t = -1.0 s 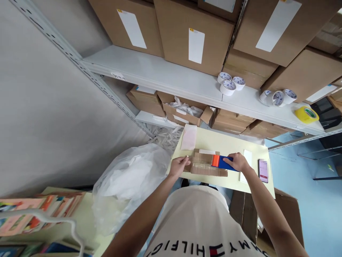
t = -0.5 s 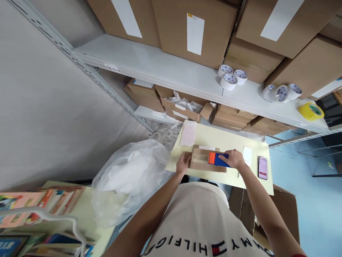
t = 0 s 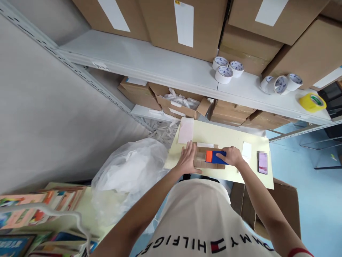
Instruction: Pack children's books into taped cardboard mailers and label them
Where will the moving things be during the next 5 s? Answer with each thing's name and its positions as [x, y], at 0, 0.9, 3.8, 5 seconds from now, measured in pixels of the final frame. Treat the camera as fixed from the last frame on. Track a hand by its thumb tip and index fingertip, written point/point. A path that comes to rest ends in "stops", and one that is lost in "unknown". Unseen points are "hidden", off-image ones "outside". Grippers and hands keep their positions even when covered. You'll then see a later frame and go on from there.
blue and orange tape dispenser: [216, 157] [230, 158] [232, 151] [232, 151]
left hand: [201, 173]/[198, 144] [222, 169]/[223, 150] [184, 152]/[185, 151] [193, 170]/[190, 150]
right hand: [216, 154]/[222, 155] [233, 157]/[233, 156] [224, 169]/[227, 162] [214, 161]/[221, 154]

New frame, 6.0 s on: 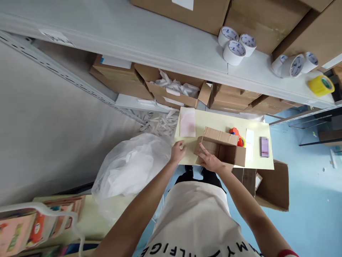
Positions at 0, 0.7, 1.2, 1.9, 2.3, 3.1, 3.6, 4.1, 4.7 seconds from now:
small cardboard mailer box: [220, 150] [220, 150] [218, 149] [214, 154] [214, 146] [212, 146] [214, 144] [214, 145] [214, 140]
pinkish-white wrapped book: [188, 122] [188, 121] [183, 122] [224, 137] [217, 143] [214, 144] [214, 144] [214, 144] hidden
left hand: [185, 146]/[185, 141] [186, 130]/[182, 127] [179, 132]/[178, 128] [211, 139]/[211, 134] [206, 143]/[210, 139] unknown
right hand: [203, 164]/[194, 153] [202, 163]/[193, 154] [202, 163]/[193, 153] [225, 163]/[235, 146] [225, 154]/[230, 143] [231, 149]/[235, 140] [230, 150]/[228, 143] [231, 157]/[225, 149] [227, 139]/[232, 127]

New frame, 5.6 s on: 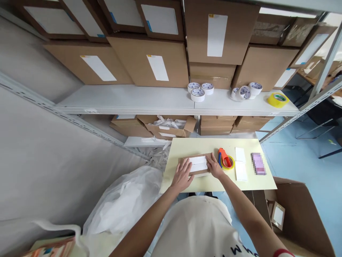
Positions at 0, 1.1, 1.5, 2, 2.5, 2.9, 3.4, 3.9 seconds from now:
blue and orange tape dispenser: [226, 159] [210, 156] [206, 162] [207, 163] [204, 164] [204, 165] [207, 164] [220, 162]
left hand: [191, 174]/[192, 163] [198, 179]/[198, 165] [190, 160]/[195, 161] [180, 164]/[180, 166] unknown
right hand: [208, 164]/[205, 157] [215, 149]/[214, 154] [207, 154]/[208, 160] [207, 157]/[210, 163] [204, 158]/[207, 162] [204, 159]/[207, 162] [209, 162]/[211, 161] [221, 161]/[218, 160]

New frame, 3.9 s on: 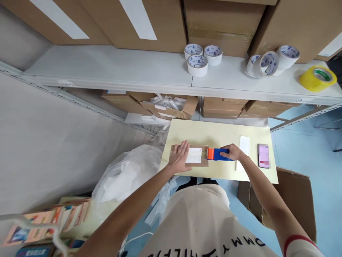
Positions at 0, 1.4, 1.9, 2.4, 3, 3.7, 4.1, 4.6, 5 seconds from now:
small cardboard mailer box: [191, 156] [191, 154] [189, 154] [191, 156] [191, 150] [186, 149] [186, 149] [186, 149] [186, 153]
blue and orange tape dispenser: [219, 154] [228, 154] [226, 157] [225, 158] [225, 158] [225, 159] [231, 168] [229, 167] [217, 176]
left hand: [192, 167]/[191, 144] [189, 156]/[184, 146] [172, 156]/[174, 153] [178, 153]/[176, 149] [178, 152]/[178, 146] [218, 149]/[216, 142] [234, 158]/[227, 160] [230, 157]/[224, 158] [210, 152]/[206, 150]
right hand: [220, 153]/[218, 151] [224, 162]/[224, 151] [214, 166]/[216, 150] unknown

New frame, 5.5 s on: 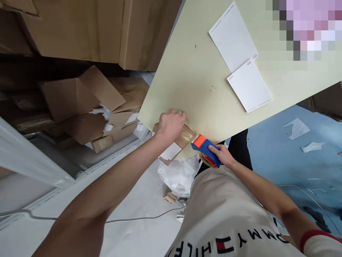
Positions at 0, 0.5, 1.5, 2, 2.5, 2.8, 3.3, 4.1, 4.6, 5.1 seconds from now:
small cardboard mailer box: [172, 143] [171, 140] [180, 133] [182, 129] [172, 117] [170, 119] [170, 115] [178, 116] [177, 111] [170, 116]
blue and orange tape dispenser: [206, 151] [205, 149] [190, 113] [219, 156] [188, 110] [193, 110] [211, 143] [184, 104] [215, 148] [190, 110]
left hand: [185, 126]/[185, 116] [181, 150]/[187, 133] [165, 118]/[160, 105] [162, 118]/[152, 104] [153, 123]/[135, 115] [156, 122]/[143, 110] [156, 122]/[140, 111] [166, 127]/[141, 110] [166, 126]/[138, 111] [171, 135]/[148, 119]
right hand: [207, 146]/[208, 154] [205, 139]/[203, 144] [200, 119]/[186, 98] [230, 161]/[220, 140] [193, 113]/[184, 97] [202, 116]/[189, 96] [218, 148]/[209, 126] [188, 109]/[176, 90] [223, 155]/[215, 133] [192, 112]/[187, 97]

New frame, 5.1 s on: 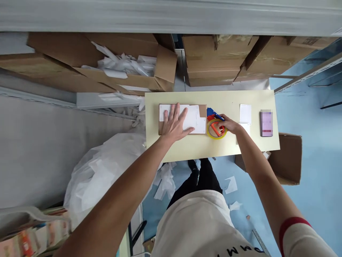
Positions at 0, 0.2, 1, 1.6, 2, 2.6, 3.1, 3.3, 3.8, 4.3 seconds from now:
small cardboard mailer box: [183, 119] [183, 120] [185, 118] [181, 119] [181, 119] [181, 119] [181, 119] [181, 119] [186, 125] [196, 132]
blue and orange tape dispenser: [216, 124] [216, 124] [215, 155] [202, 191] [226, 141] outside outside stops
left hand: [194, 129]/[186, 110] [195, 129]/[186, 107] [186, 137]/[178, 120] [204, 206]/[194, 180] [218, 153]/[194, 126] outside [215, 23]/outside [161, 111]/[147, 110] [166, 138]/[166, 132] [176, 136]/[174, 130]
right hand: [218, 125]/[216, 118] [218, 128]/[215, 118] [218, 162]/[222, 143] [201, 201]/[206, 197] [226, 167]/[246, 142] [254, 2]/outside [243, 48]/[258, 16] [218, 120]/[216, 107] [207, 137]/[207, 124] [205, 142]/[221, 124]

